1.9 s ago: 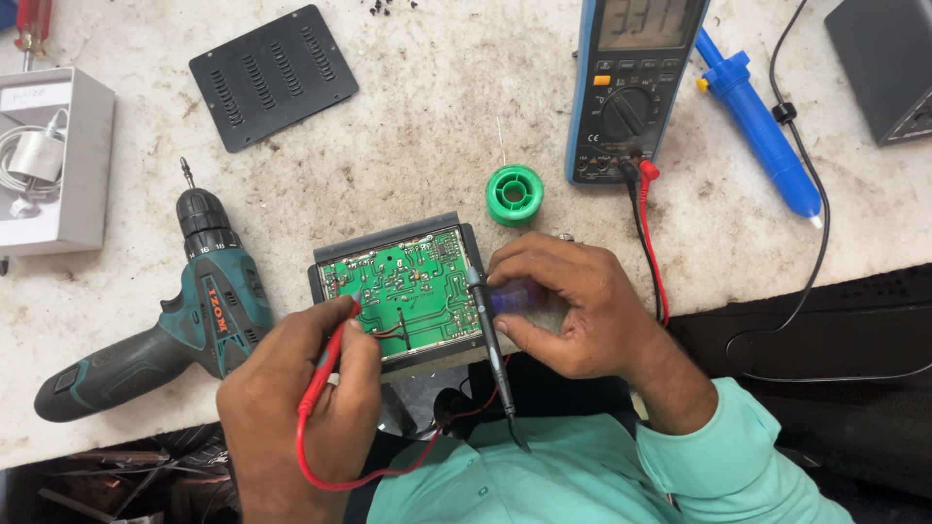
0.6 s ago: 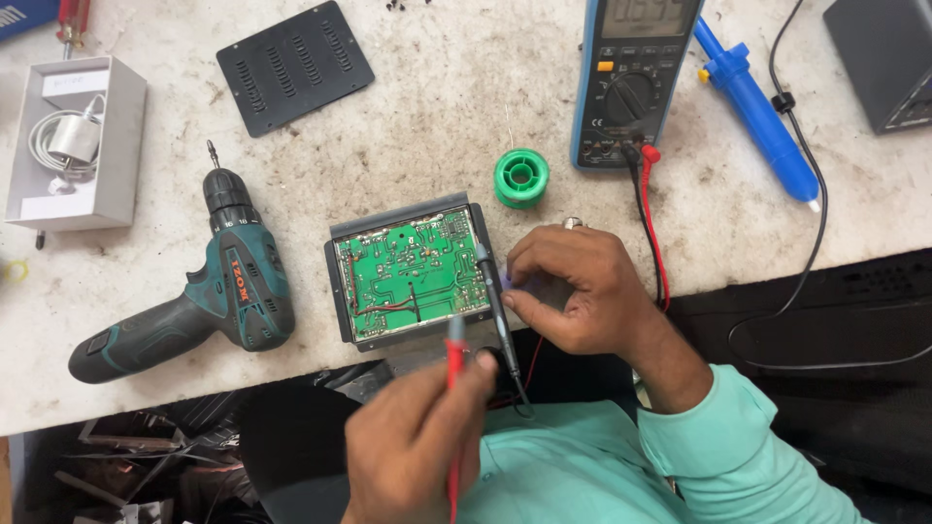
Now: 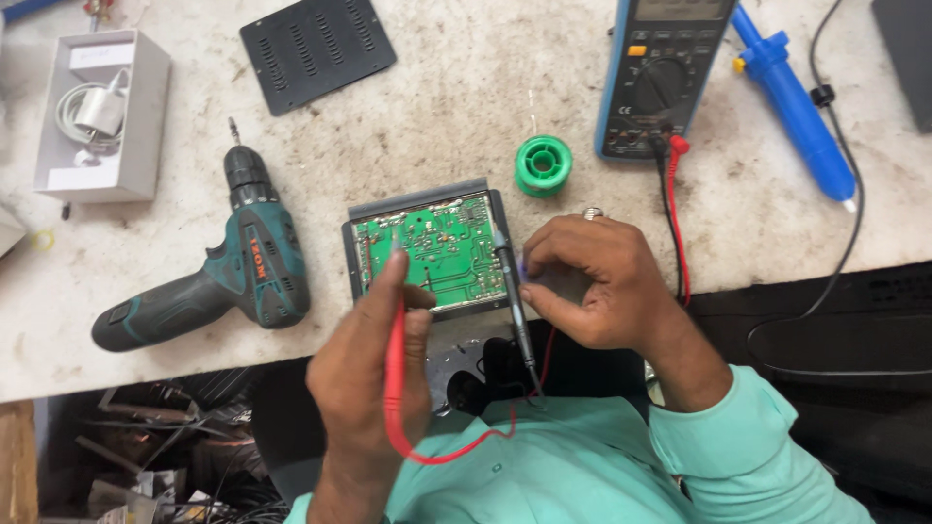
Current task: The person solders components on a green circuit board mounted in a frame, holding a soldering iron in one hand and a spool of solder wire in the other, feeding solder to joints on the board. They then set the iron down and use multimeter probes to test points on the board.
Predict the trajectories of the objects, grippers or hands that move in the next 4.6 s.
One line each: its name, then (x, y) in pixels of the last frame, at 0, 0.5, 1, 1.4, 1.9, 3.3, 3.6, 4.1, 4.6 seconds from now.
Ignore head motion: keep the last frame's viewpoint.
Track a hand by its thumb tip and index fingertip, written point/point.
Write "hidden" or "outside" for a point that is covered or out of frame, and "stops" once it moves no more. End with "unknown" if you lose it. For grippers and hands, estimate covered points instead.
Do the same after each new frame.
red multimeter probe: (395, 335) (322, 299) (341, 291) (345, 284) (338, 287) (324, 382) (317, 375) (318, 374) (323, 366)
left hand: (429, 310)/(409, 260) (351, 270)/(345, 248) (364, 266)/(356, 246) (366, 258)/(360, 238) (368, 261)/(359, 233) (358, 337)/(351, 327) (354, 331)/(347, 325) (355, 330)/(348, 319) (360, 328)/(353, 315)

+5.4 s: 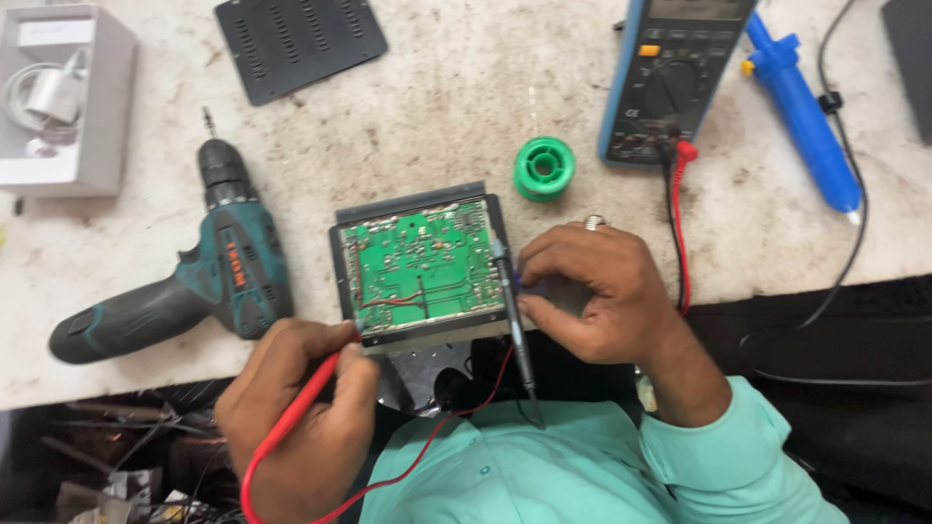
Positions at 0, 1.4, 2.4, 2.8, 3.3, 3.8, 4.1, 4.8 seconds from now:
red multimeter probe: (307, 393) (318, 407) (307, 401) (304, 405) (304, 402) (300, 404) (309, 404) (330, 352)
left hand: (351, 346)/(343, 336) (358, 352)/(349, 345) (349, 352)/(341, 345) (348, 354)/(339, 351) (345, 354)/(336, 349) (344, 353)/(335, 348) (350, 354)/(344, 345) (359, 314)/(347, 292)

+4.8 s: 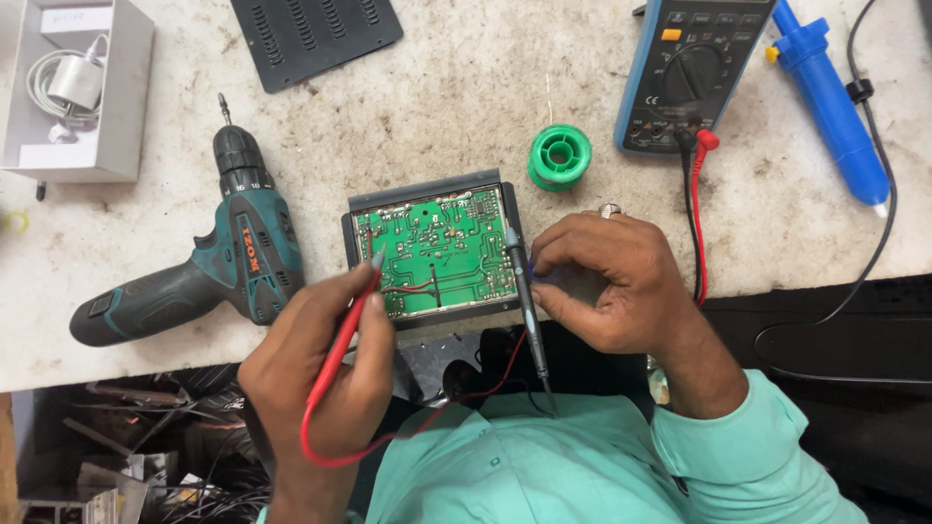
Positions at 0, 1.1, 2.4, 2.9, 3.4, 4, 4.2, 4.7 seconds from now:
red multimeter probe: (344, 335) (355, 318) outside outside outside (425, 432) (449, 407) (455, 388)
left hand: (372, 298)/(361, 275) (384, 283)/(379, 255) outside/(459, 518) outside outside (461, 391)/(450, 347) (476, 366)/(469, 329) (482, 342)/(475, 307)
right hand: (540, 295)/(549, 274) (541, 293)/(551, 274) outside outside outside (590, 302)/(598, 292) (564, 285)/(575, 276) (567, 293)/(579, 275)

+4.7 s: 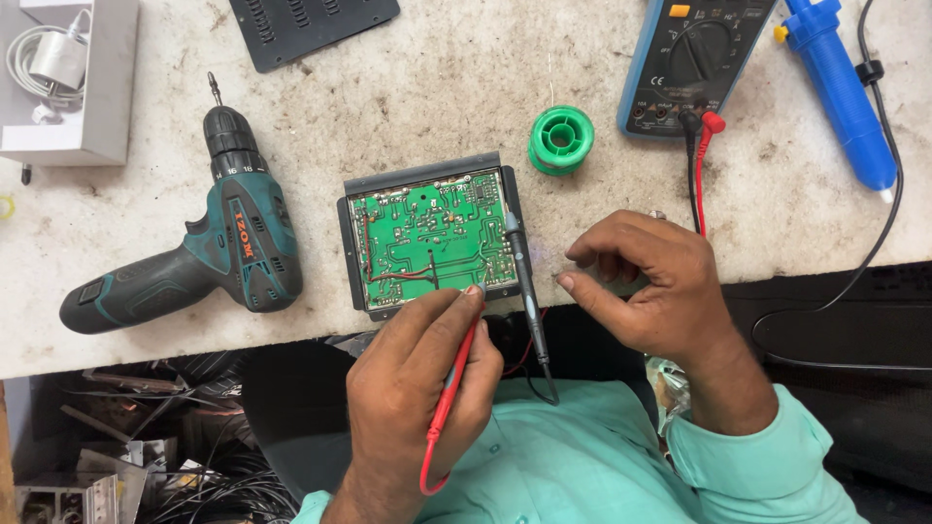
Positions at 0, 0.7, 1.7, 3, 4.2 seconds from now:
red multimeter probe: (454, 374) (465, 355) (459, 361) (459, 335) (446, 371)
left hand: (482, 327)/(476, 292) (494, 321)/(487, 286) (491, 325)/(484, 286) (489, 300)/(479, 262) (485, 336)/(482, 304)

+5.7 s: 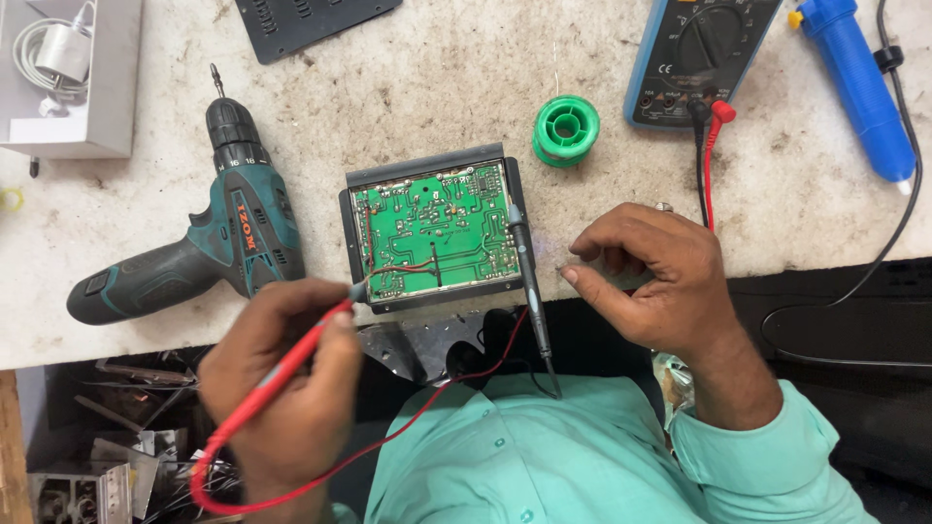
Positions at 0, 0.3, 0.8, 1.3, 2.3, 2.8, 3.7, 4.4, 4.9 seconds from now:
red multimeter probe: (288, 364) (309, 388) (304, 385) (306, 381) (306, 378) (308, 377) (316, 376) stops
left hand: (343, 311)/(339, 293) (356, 338)/(353, 323) (353, 334)/(350, 319) (352, 331)/(349, 314) (355, 328)/(352, 310) (359, 329)/(357, 311) (365, 330)/(361, 310) stops

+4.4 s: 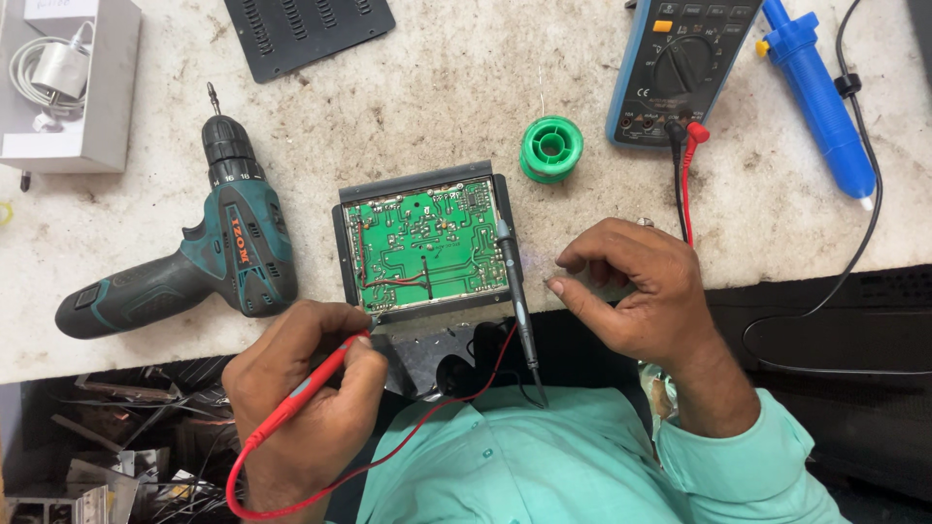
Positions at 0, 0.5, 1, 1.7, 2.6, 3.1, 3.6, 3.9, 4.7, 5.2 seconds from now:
right hand: (558, 284)/(570, 268) (558, 284)/(570, 268) (558, 285)/(571, 270) (559, 285)/(572, 270) (572, 277)/(578, 271) outside outside outside/(726, 499) (539, 281)/(531, 229) (531, 287)/(524, 237)

